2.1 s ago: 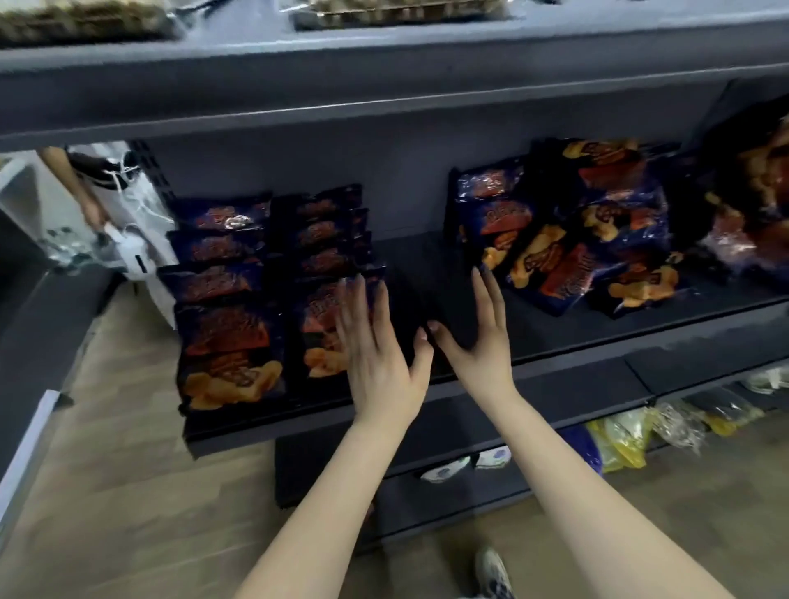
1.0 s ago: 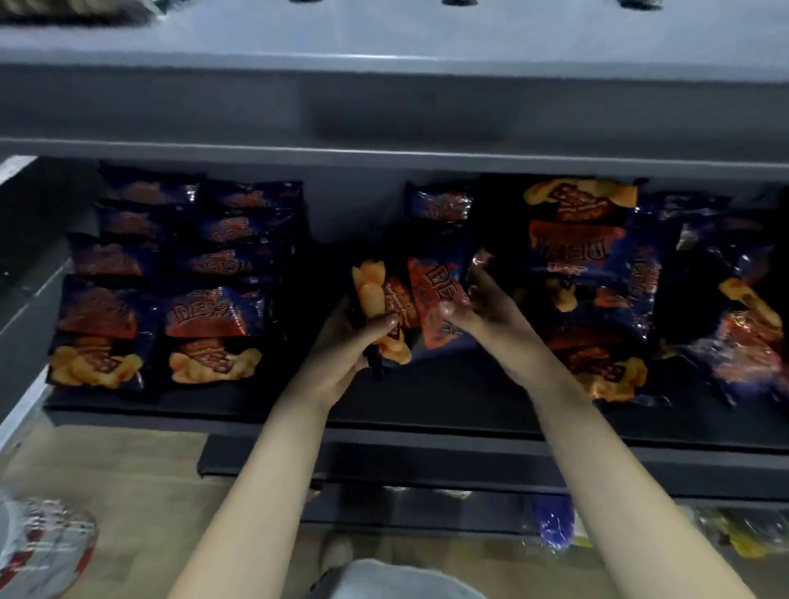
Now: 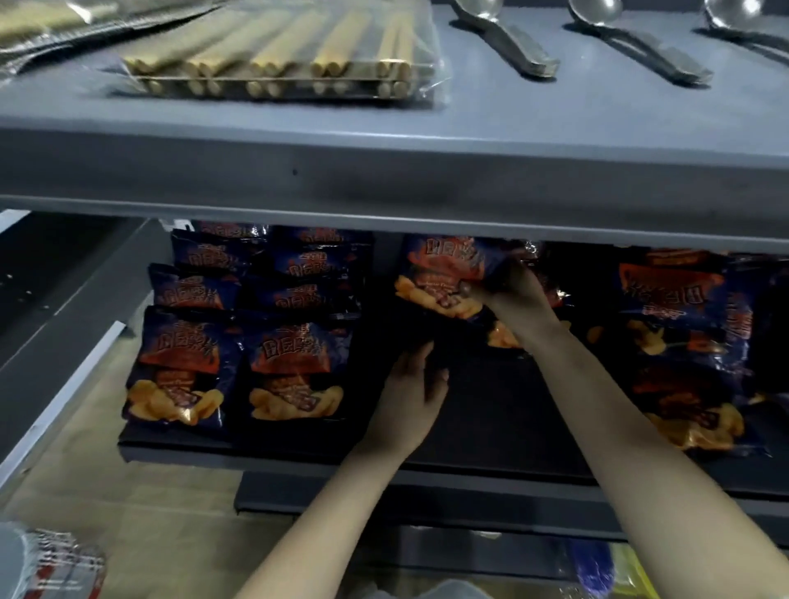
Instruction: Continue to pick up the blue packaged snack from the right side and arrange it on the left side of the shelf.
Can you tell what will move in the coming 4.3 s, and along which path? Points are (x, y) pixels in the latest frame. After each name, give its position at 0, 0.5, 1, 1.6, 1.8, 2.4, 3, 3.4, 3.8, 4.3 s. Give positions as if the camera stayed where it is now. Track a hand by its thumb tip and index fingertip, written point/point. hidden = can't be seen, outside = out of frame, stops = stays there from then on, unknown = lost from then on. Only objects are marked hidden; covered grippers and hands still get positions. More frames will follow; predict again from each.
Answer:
blue snack bag: (445, 274) (410, 263) (416, 267) (416, 253) stops
blue snack bag: (524, 309) (524, 309) (524, 309) (524, 309) (524, 309) (498, 342) (454, 318) (418, 299) stops
left hand: (444, 365)/(431, 339) (453, 387)/(449, 372) (450, 389)/(448, 370) (448, 391)/(448, 370) (449, 390)/(448, 372) (444, 373)/(425, 331) (435, 380)/(412, 329) (433, 375)/(406, 326) (431, 375)/(397, 325) (444, 395)/(435, 340)
right hand: (457, 285)/(469, 254) (436, 281)/(466, 253) (440, 276)/(461, 256) (449, 278)/(448, 261) (501, 255)/(499, 231) (491, 353)/(541, 315) (463, 328)/(470, 303) (427, 308)/(439, 292) (430, 306)/(454, 299) (447, 313)/(462, 299)

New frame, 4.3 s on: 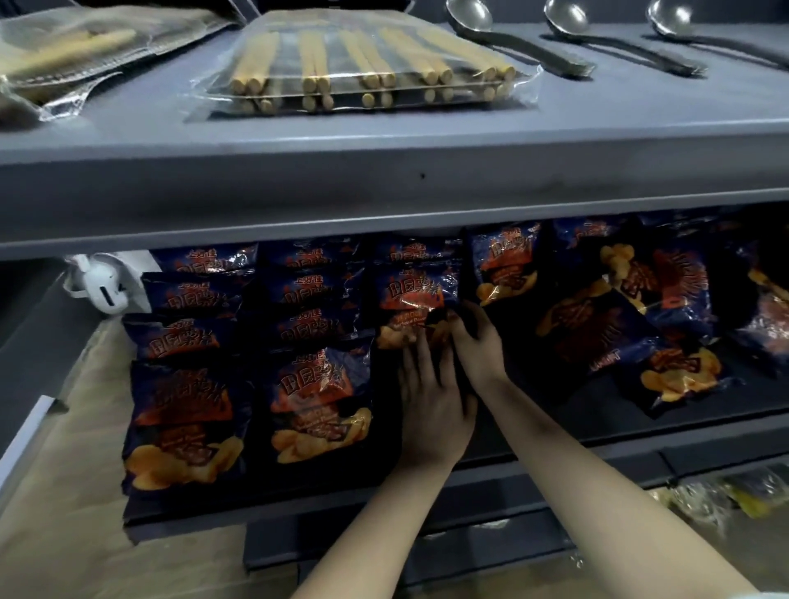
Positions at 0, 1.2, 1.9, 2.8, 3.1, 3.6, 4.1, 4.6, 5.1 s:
blue snack bag: (415, 305) (413, 280) stops
blue snack bag: (589, 327) (615, 355) (591, 572) (465, 361) (431, 339) (421, 342) (440, 329) stops
blue snack bag: (505, 262) (505, 262) (505, 262) (505, 262) (505, 262) (505, 262) (505, 262) (502, 265) (512, 238)
left hand: (465, 390)/(446, 340) (470, 359)/(454, 322) (565, 552)/(530, 511) (428, 451)/(414, 410) (428, 474)/(435, 435) (424, 486)/(437, 454) (461, 445)/(484, 424) (578, 411)/(591, 382) (564, 423)/(567, 394)
right hand: (451, 312)/(459, 297) (627, 369)/(620, 344) (608, 463)/(574, 420) (480, 362)/(483, 340) (456, 354)/(469, 312) (458, 362)/(465, 330) (526, 335)/(528, 312) (514, 259)/(545, 226) (562, 224)/(556, 209)

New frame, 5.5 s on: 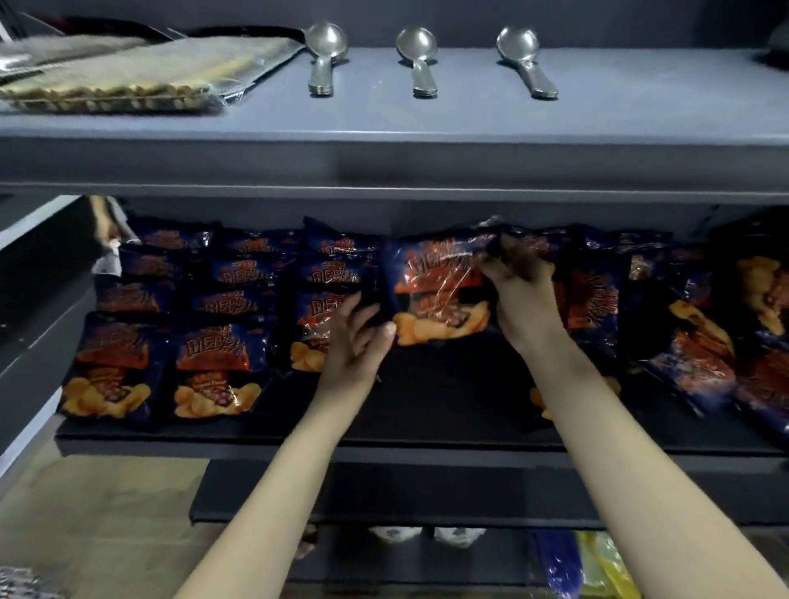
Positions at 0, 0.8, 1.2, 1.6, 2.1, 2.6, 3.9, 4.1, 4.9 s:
blue snack bag: (440, 287) (337, 373) (333, 360) (328, 361) stops
blue snack bag: (570, 393) (570, 393) (570, 393) (570, 393) (570, 393) (567, 385) (424, 417) (438, 372) (422, 269)
left hand: (400, 321)/(369, 290) (311, 392)/(278, 326) (307, 508)/(317, 454) (304, 513)/(317, 452) (402, 465)/(416, 413) (530, 393)/(504, 364) (389, 407)/(379, 367) (397, 370)/(392, 326) (460, 426)/(458, 410)
right hand: (473, 254)/(477, 240) (356, 404)/(365, 388) (347, 390)/(373, 352) (352, 385)/(399, 346) (490, 428)/(496, 408) (602, 392)/(616, 365) (520, 357)/(518, 347) (444, 385)/(449, 354) (454, 278)/(467, 260)

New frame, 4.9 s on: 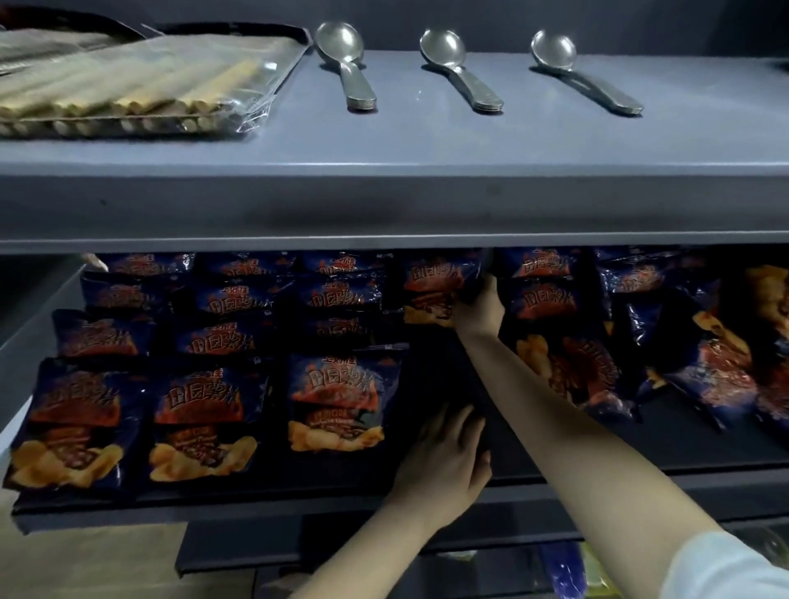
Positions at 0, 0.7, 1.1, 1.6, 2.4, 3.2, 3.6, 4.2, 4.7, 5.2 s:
blue snack bag: (436, 290) (441, 266) stops
blue snack bag: (571, 373) (571, 373) (571, 381) (528, 315) (456, 321) (446, 299) stops
blue snack bag: (542, 303) (542, 303) (542, 303) (542, 303) (542, 303) (542, 303) (548, 317) (524, 341) (479, 363) (449, 360)
left hand: (487, 460)/(480, 438) (479, 429)/(475, 395) (541, 358)/(500, 345) (512, 330)/(499, 310) (528, 455)/(507, 399) (524, 414)/(508, 370) (556, 348)/(500, 319) (503, 366)/(488, 320) (478, 419)/(465, 353) (472, 433)/(462, 371)
right hand: (465, 296)/(476, 276) (520, 282)/(533, 246) (603, 367)/(594, 336) (596, 368)/(616, 337) (471, 334)/(494, 304) (511, 334)/(523, 304) (615, 392)/(610, 360) (584, 363)/(600, 329) (492, 375)/(499, 346) (468, 369)/(487, 330)

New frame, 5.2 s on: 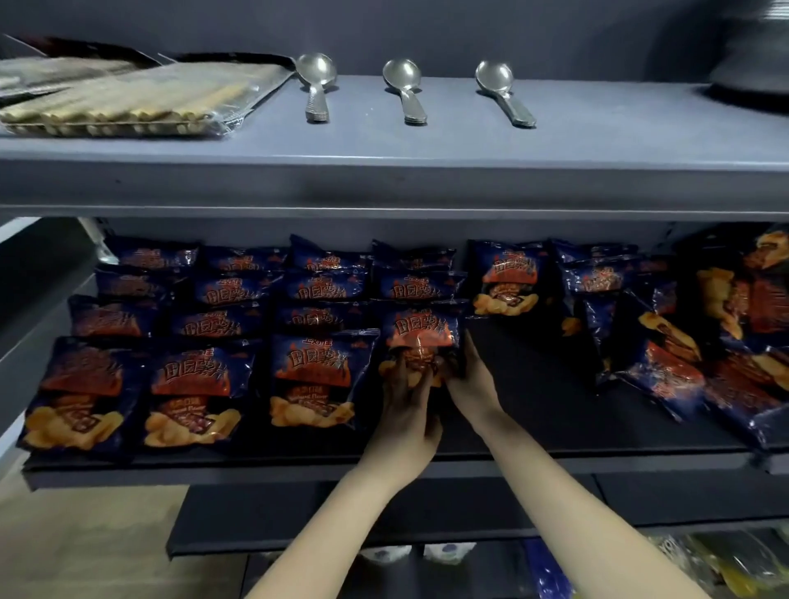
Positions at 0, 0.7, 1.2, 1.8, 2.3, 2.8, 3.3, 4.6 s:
blue snack bag: (419, 347) (426, 326) stops
blue snack bag: (507, 279) (507, 279) (510, 278) (536, 276) (485, 351) (456, 388) (425, 385) (430, 389)
left hand: (436, 412)/(429, 356) (479, 382)/(484, 334) (512, 281)/(476, 275) (536, 265)/(501, 257) (471, 331)/(453, 307) (441, 409)/(425, 349) (398, 463)/(394, 392) (648, 374)/(616, 351)
right hand: (439, 357)/(459, 324) (520, 368)/(525, 348) (557, 344)/(556, 323) (545, 350)/(538, 326) (503, 350)/(491, 323) (458, 390)/(467, 351) (444, 383)/(463, 352) (704, 387)/(712, 354)

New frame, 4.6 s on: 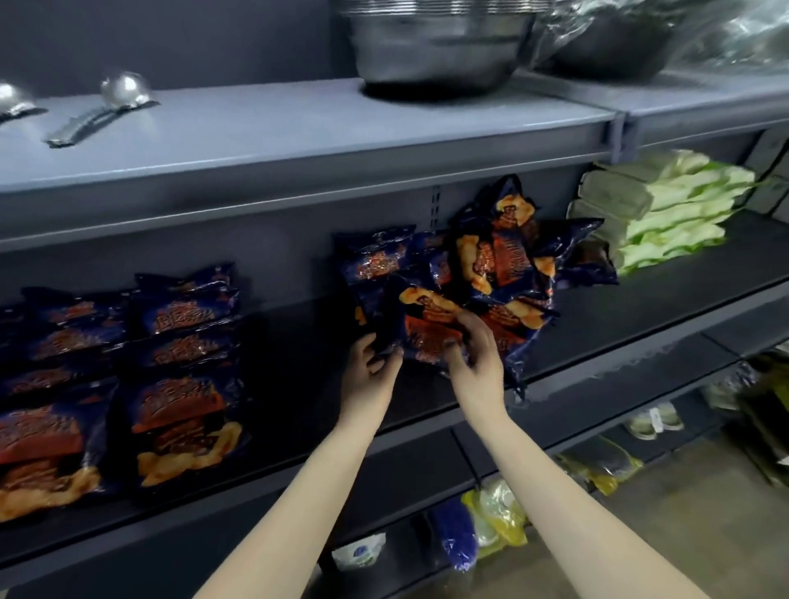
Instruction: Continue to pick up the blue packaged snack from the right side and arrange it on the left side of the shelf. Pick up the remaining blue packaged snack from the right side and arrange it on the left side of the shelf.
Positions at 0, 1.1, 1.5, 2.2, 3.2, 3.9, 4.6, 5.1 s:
blue snack bag: (430, 324) (305, 329) (294, 300) (320, 313) (279, 290) (268, 278) stops
blue snack bag: (385, 306) (385, 306) (385, 306) (385, 306) (385, 306) (401, 319) (360, 334) (318, 320)
left hand: (399, 347)/(380, 330) (260, 351)/(230, 325) (295, 335)/(277, 307) (288, 333)/(259, 287) (347, 395)/(342, 376) (380, 330)/(382, 328) (342, 340)/(336, 324) (320, 398)/(301, 362)
right hand: (450, 344)/(450, 314) (331, 315)/(338, 304) (349, 316)/(353, 310) (326, 321)/(343, 295) (313, 301)/(330, 280) (425, 316)/(414, 285) (389, 341)/(384, 320) (338, 331)/(347, 315)

